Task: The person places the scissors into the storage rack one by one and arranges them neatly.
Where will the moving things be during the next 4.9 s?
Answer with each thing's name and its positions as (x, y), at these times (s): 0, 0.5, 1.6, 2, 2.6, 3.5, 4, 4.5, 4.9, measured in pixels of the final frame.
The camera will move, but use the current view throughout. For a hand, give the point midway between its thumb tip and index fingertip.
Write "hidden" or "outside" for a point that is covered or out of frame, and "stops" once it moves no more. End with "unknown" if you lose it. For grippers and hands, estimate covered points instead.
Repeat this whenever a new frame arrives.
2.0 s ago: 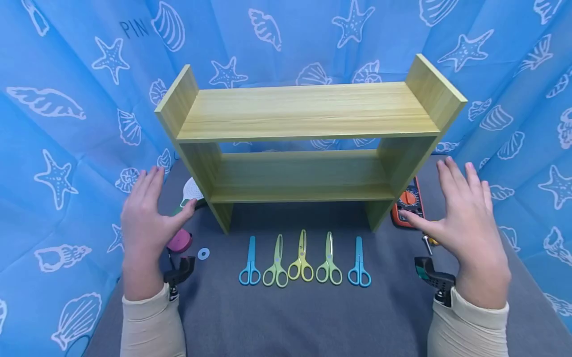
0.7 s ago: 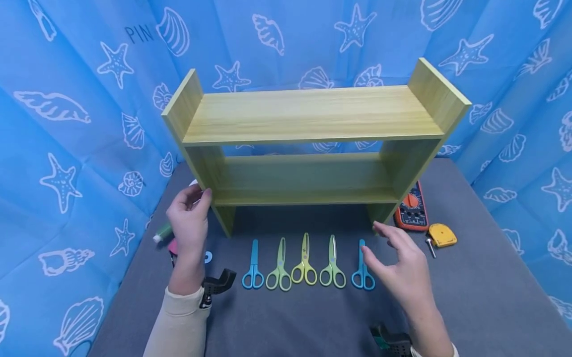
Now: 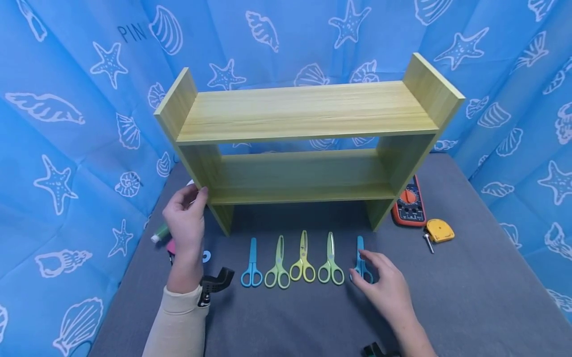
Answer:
blue scissors with blade cover: (360, 262) (360, 264) (390, 245) (401, 220) (402, 129) (249, 72) (208, 104) (203, 111) (204, 111)
right hand: (361, 259) (372, 274) (407, 254) (425, 233) (428, 141) (272, 81) (230, 110) (214, 111) (242, 111)

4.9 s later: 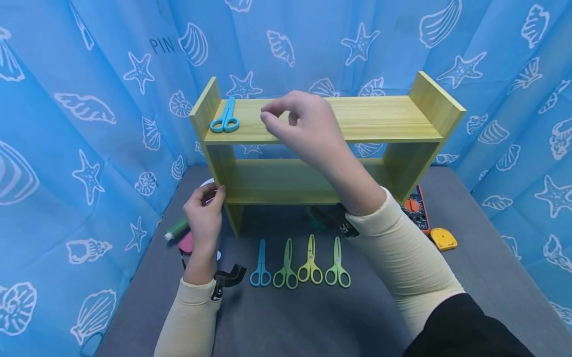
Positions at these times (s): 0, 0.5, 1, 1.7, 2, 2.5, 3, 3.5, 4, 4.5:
light green scissors: (338, 265) (338, 265) (338, 265) (338, 265) (338, 265) (338, 263) (357, 256) (388, 239) (411, 187) (331, 109)
right hand: (269, 115) (336, 162) (371, 201) (358, 257) (352, 268) (353, 274) (373, 265) (405, 247) (435, 197) (353, 113)

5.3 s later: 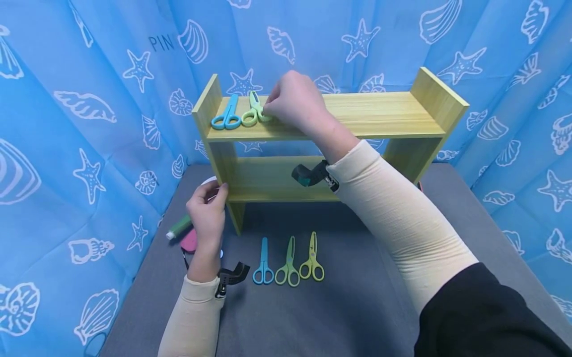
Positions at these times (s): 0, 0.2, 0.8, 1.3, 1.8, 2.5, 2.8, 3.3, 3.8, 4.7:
yellow scissors: (312, 259) (312, 259) (312, 259) (312, 259) (312, 259) (312, 259) (313, 259) (328, 261) (360, 252) (400, 173)
right hand: (275, 114) (273, 108) (322, 114) (363, 170) (354, 225) (325, 263) (327, 271) (345, 271) (378, 263) (424, 186)

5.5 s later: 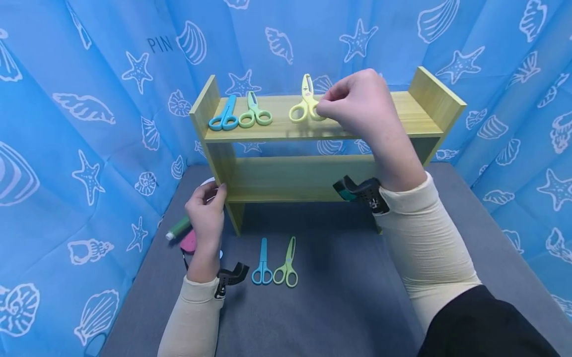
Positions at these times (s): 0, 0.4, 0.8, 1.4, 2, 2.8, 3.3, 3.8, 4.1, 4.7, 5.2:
yellow scissors: (308, 101) (288, 112) stops
light green scissors: (288, 265) (288, 265) (288, 265) (288, 265) (288, 265) (289, 265) (291, 265) (317, 263) (341, 260) (406, 221) (437, 152)
right hand: (331, 109) (311, 119) (319, 106) (365, 141) (358, 212) (301, 267) (307, 276) (336, 272) (359, 269) (429, 234) (462, 160)

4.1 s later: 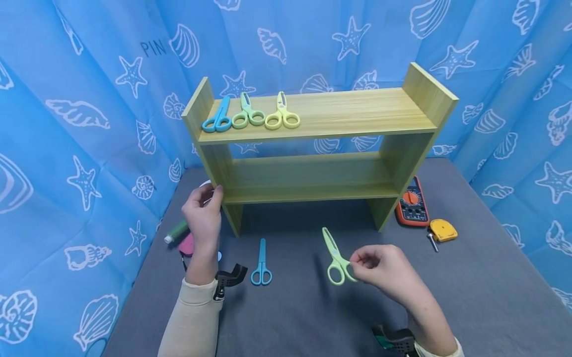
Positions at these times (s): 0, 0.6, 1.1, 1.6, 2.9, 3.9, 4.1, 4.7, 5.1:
light green scissors: (338, 259) (401, 218) (429, 148) (357, 80) (317, 113) stops
right hand: (357, 268) (424, 230) (454, 156) (379, 86) (381, 118) (356, 232) (340, 241) (296, 261) (274, 269)

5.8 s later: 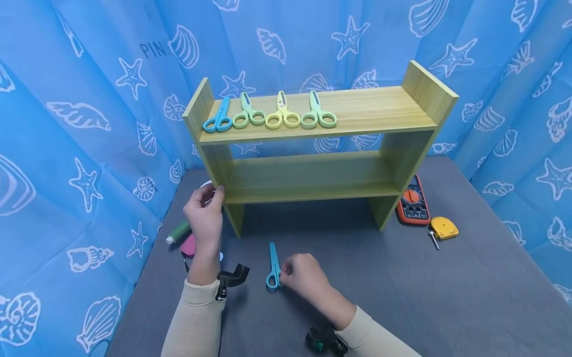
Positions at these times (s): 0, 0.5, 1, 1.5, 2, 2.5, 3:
blue scissors with blade cover: (274, 269) (318, 256) (368, 233) (425, 159) (374, 96) (350, 108) (349, 108)
right hand: (289, 276) (334, 267) (387, 244) (446, 171) (396, 100) (369, 105) (384, 116)

